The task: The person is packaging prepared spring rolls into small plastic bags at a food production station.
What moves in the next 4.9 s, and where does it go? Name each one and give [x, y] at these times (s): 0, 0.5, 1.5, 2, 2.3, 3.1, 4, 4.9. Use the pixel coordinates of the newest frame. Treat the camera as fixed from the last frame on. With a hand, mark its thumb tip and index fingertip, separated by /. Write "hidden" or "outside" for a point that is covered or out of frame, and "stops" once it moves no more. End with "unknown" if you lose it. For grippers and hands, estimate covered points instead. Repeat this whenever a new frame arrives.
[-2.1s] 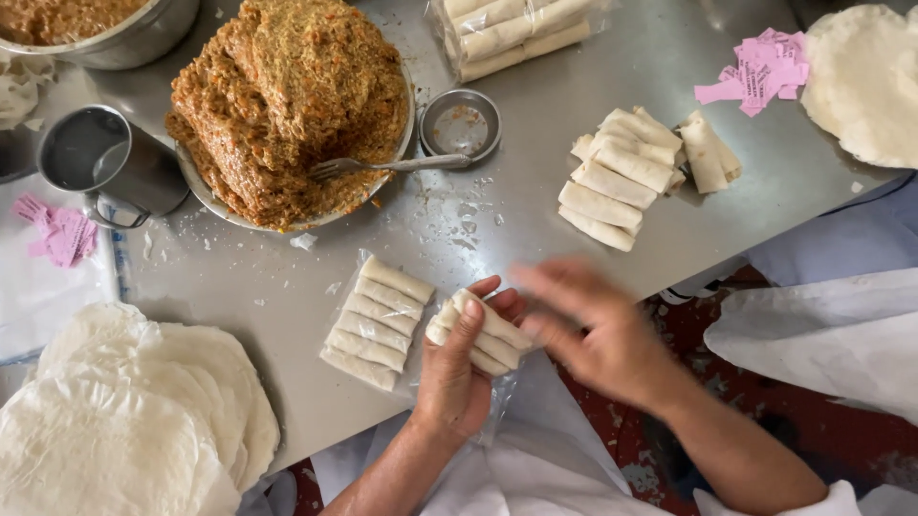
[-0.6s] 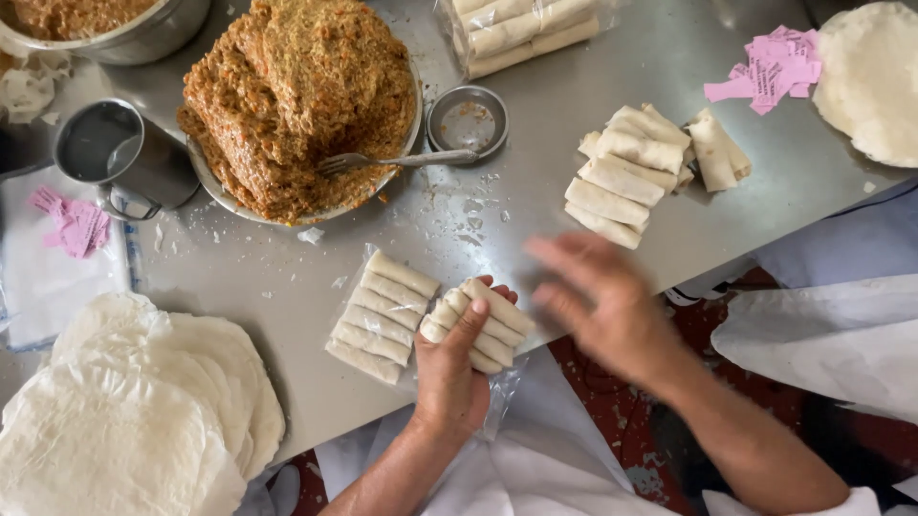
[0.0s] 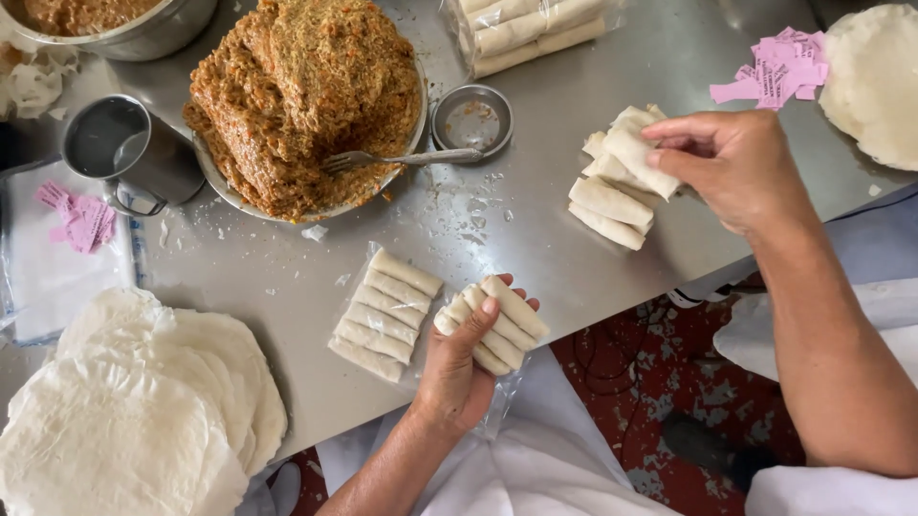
clear plastic bag of spring rolls: [386, 317] [386, 317] [386, 317] [401, 328] [404, 329] [400, 326] [403, 328] [393, 324]
bunch of spring rolls: [491, 325] [495, 319] [600, 346] [572, 397] [543, 407] [441, 366] [457, 350] [457, 350]
spring roll: [641, 162] [525, 282] [622, 315] [571, 358] [536, 374] hidden hidden hidden
spring roll: hidden [615, 203] [615, 203] [615, 203] [615, 203] [615, 203] [611, 205] [535, 348]
left hand: [492, 303]/[506, 281] [495, 305]/[498, 284] [530, 410]/[486, 361] [477, 412]/[484, 415] [492, 414]/[500, 425] [474, 416]/[477, 424] [508, 406]/[480, 377] [479, 367]/[489, 370]
right hand: [652, 161]/[646, 133] [532, 301]/[516, 257] [602, 366]/[575, 269] [558, 425]/[533, 338] [512, 437]/[508, 347] [439, 400]/[445, 307] [622, 235]/[643, 200] [550, 366]/[548, 340]

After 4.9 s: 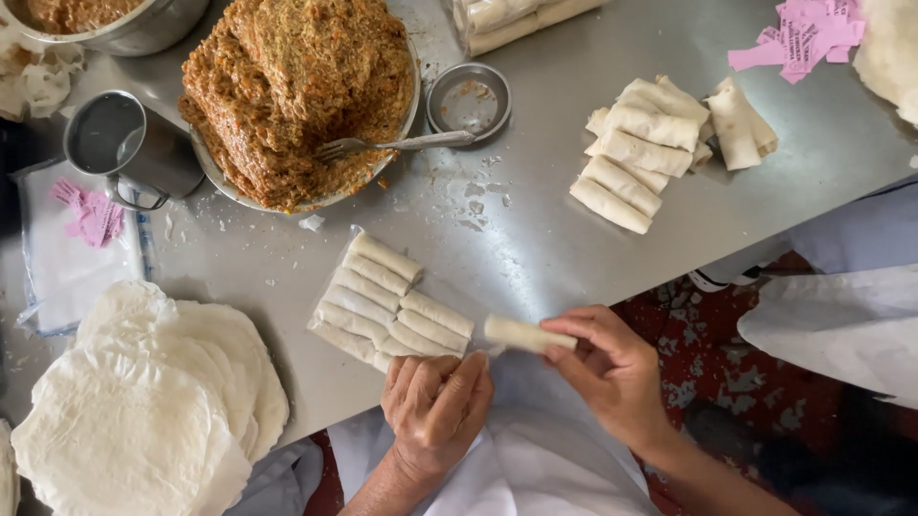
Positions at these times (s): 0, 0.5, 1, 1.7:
spring roll: [529, 335] [501, 324] [487, 317] [463, 302]
left hand: [472, 355]/[481, 358] [486, 351]/[488, 358] [423, 322]/[417, 296] [462, 281]/[467, 259]
right hand: [547, 354]/[545, 327] [521, 345]/[530, 336] [515, 350]/[523, 349] [482, 377]/[480, 308]

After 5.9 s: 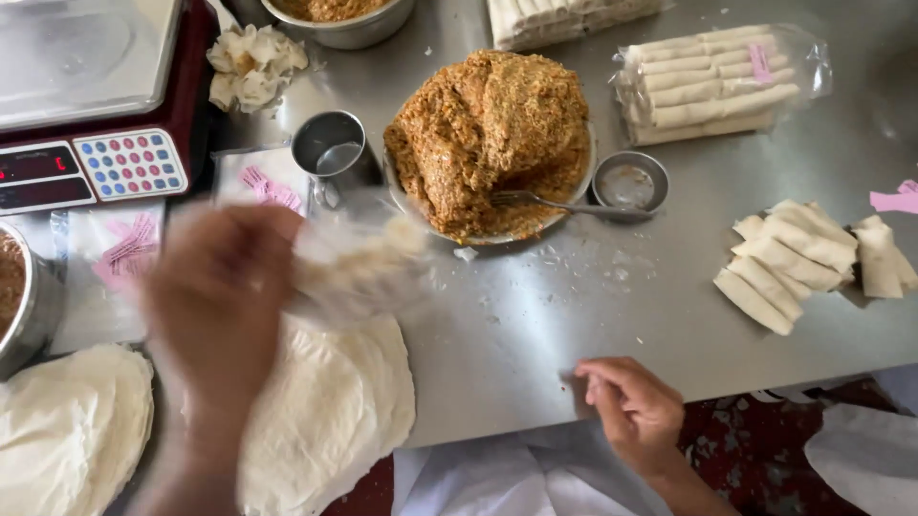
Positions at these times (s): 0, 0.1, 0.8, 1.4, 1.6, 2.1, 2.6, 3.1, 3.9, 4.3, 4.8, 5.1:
clear plastic bag of spring rolls: [359, 268] [441, 303] [492, 329] [492, 329] [492, 329] [492, 329] [492, 329] [492, 329] [489, 332] [491, 327] [498, 333] [494, 327]
pink paper label: hidden hidden [266, 192] [268, 261] [460, 367] [508, 410] [514, 416] [533, 410] [537, 375] [532, 362] [563, 360] [563, 355]
left hand: [283, 220]/[283, 222] [412, 388]/[455, 362] [261, 196]/[268, 188] [271, 247]/[271, 245] [423, 394]/[428, 374] [474, 397]/[485, 396] [499, 445]/[502, 448] [518, 442]/[501, 408] [539, 413]/[543, 421] [550, 438]/[523, 386] [549, 439]/[527, 388] [553, 398]/[542, 397]
right hand: [597, 376]/[583, 374] [619, 377]/[604, 370] [616, 369]/[601, 361] [597, 370]/[586, 359] [497, 392]/[473, 366] [534, 374]/[496, 379] [529, 406]/[496, 402] [529, 412]/[529, 415] [548, 374]/[581, 299] [537, 366]/[582, 299] [583, 387]/[597, 341] [564, 364]/[592, 318]

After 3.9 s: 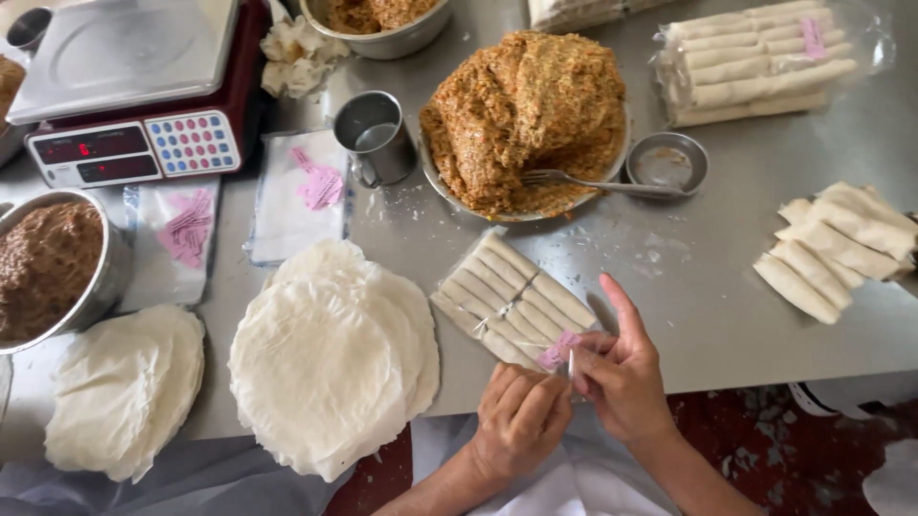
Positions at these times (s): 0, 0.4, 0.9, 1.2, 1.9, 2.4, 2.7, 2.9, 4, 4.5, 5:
clear plastic bag of spring rolls: [514, 305] [516, 302] [521, 306] [518, 302] [516, 304] [515, 305] [526, 328] [596, 359] [768, 35] [763, 45] [763, 45]
pink paper label: [559, 348] [555, 335] [587, 336] [586, 331] [550, 333] [553, 327] [545, 354] [643, 374] [810, 15] [802, 25] [802, 25]
left hand: [558, 381]/[562, 389] [568, 405]/[545, 357] [568, 407]/[548, 359] [574, 370]/[563, 369] [569, 399]/[542, 350] [532, 422]/[543, 418] [454, 346]/[527, 326] [463, 297]/[555, 278] [764, 57]/outside [327, 252]/[326, 247] [289, 248]/[285, 236]
right hand: [571, 348]/[608, 278] [560, 342]/[608, 276] [605, 364]/[624, 322] [587, 340]/[619, 298] [587, 360]/[631, 305] [562, 359]/[550, 359] [550, 422]/[534, 410] [726, 411]/[707, 401] [887, 68]/[909, 13] [552, 364]/[538, 351] [550, 359]/[536, 348]

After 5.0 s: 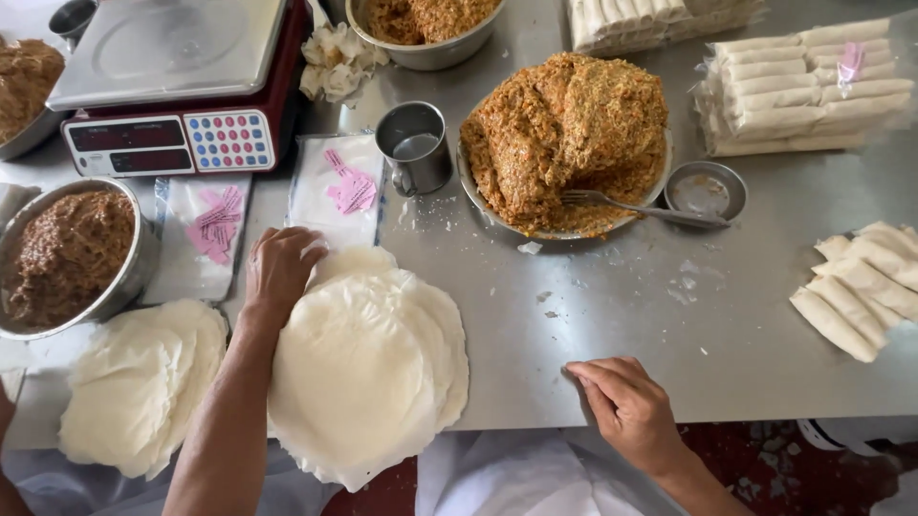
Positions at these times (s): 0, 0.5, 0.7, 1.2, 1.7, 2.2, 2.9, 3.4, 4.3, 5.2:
empty clear plastic bag: [330, 208] [289, 256] [346, 298] [509, 297] [543, 331] [563, 345] [619, 333] [723, 400] [746, 340] [746, 340]
spring roll: hidden hidden hidden hidden hidden outside outside outside outside [796, 339]
left hand: [318, 251]/[314, 238] [231, 232]/[238, 245] [274, 281]/[283, 274] [408, 361]/[364, 331] [546, 406]/[506, 359] [565, 377]/[567, 365] [635, 418]/[647, 405] [614, 412]/[610, 374] [523, 314]/[515, 294] [756, 328]/[763, 319]
right hand: [584, 381]/[571, 369] [561, 374]/[548, 352] [513, 356]/[501, 275] [541, 337]/[531, 336] [550, 396]/[537, 376] [598, 438]/[570, 397] [600, 370]/[583, 316] [655, 364]/[609, 326] outside [883, 330]/[893, 309]

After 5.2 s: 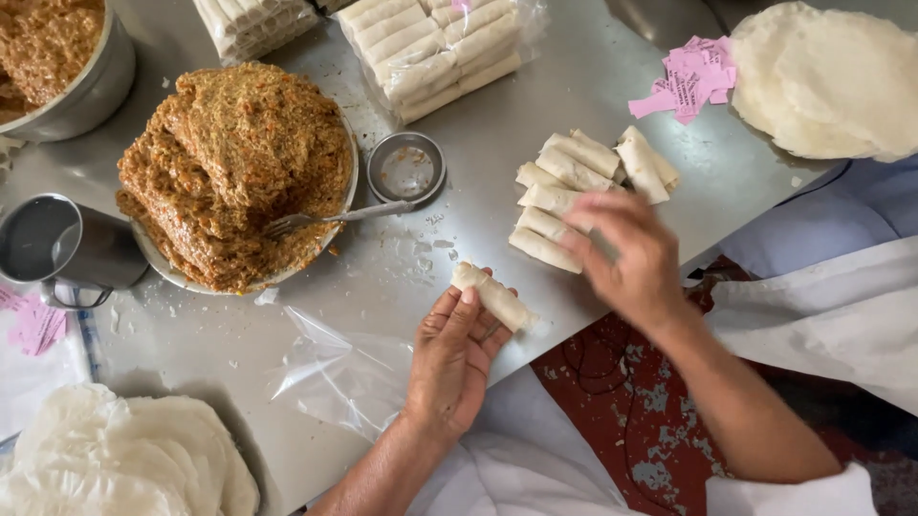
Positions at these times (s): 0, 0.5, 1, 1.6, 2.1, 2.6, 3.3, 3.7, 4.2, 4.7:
spring roll: [491, 297] [470, 301] [472, 315] [446, 337] [446, 345] [475, 332] [482, 339] [469, 352] [454, 361] [466, 348]
spring roll: [556, 201] [571, 205] [495, 302] [470, 333] [466, 333] [495, 319] [505, 327] [489, 339] [481, 339] [497, 323]
spring roll: [544, 251] [544, 251] [544, 251] [544, 251] [541, 240] [526, 269] [518, 305] [496, 318] [492, 330] [507, 319]
spring roll: [548, 226] [548, 226] [548, 226] [548, 226] [548, 226] [548, 226] [548, 226] [548, 226] [517, 266] [507, 298]
left hand: [469, 294]/[484, 275] [454, 298]/[466, 274] [471, 311]/[472, 283] [452, 312]/[471, 278] [465, 300]/[471, 291] [495, 279]/[502, 266] [515, 288]/[520, 276] [504, 311]/[502, 285] [475, 305]/[484, 294] [490, 296]/[496, 295]
right hand: [562, 249]/[563, 225] [585, 205]/[570, 184] [509, 312]/[493, 272] [462, 368]/[465, 301] [553, 255]/[547, 233] [527, 296]/[524, 255] [531, 332]/[520, 284] [511, 346]/[497, 307] [541, 270]/[532, 245] [532, 295]/[523, 254]

